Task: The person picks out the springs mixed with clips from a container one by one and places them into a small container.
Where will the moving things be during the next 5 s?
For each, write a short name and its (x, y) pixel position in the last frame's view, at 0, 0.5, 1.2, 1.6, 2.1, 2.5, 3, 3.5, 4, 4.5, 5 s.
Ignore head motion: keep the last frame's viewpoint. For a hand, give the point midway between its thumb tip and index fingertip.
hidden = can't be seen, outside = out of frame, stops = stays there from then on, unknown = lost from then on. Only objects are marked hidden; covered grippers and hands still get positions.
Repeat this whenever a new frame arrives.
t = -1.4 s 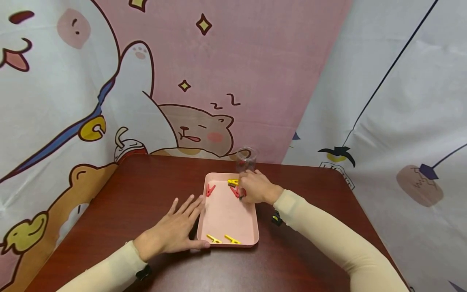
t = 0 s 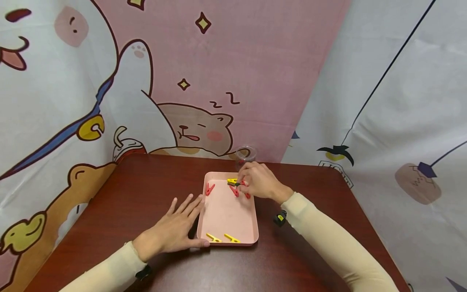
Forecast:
small dark metal spring: (238, 184) (241, 176) (249, 167) (252, 158) (252, 151) (251, 148) (248, 148) (248, 148) hidden hidden hidden
right hand: (244, 187) (248, 179) (254, 167) (258, 159) (259, 153) (258, 150) (255, 151) (254, 152) (254, 149) (252, 155) (245, 164)

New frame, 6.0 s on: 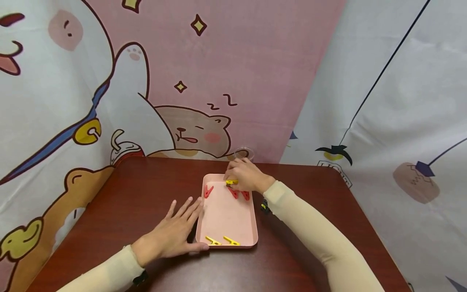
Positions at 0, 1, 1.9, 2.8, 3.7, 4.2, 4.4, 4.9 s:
small dark metal spring: (230, 185) (229, 185) (228, 189) (230, 188) (232, 183) (233, 179) (235, 178) (239, 169)
right hand: (233, 184) (235, 187) (233, 193) (233, 193) (236, 186) (238, 184) (238, 182) (243, 172)

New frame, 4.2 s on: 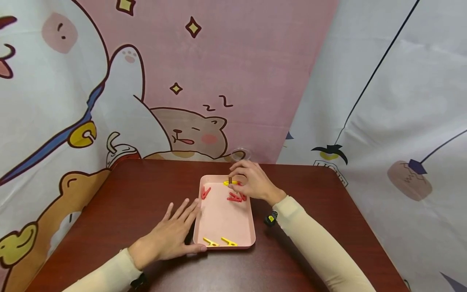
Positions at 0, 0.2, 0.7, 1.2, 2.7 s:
small dark metal spring: (230, 180) (231, 179) (236, 169) (241, 160) (243, 150)
right hand: (234, 184) (235, 183) (240, 173) (246, 162) (248, 152)

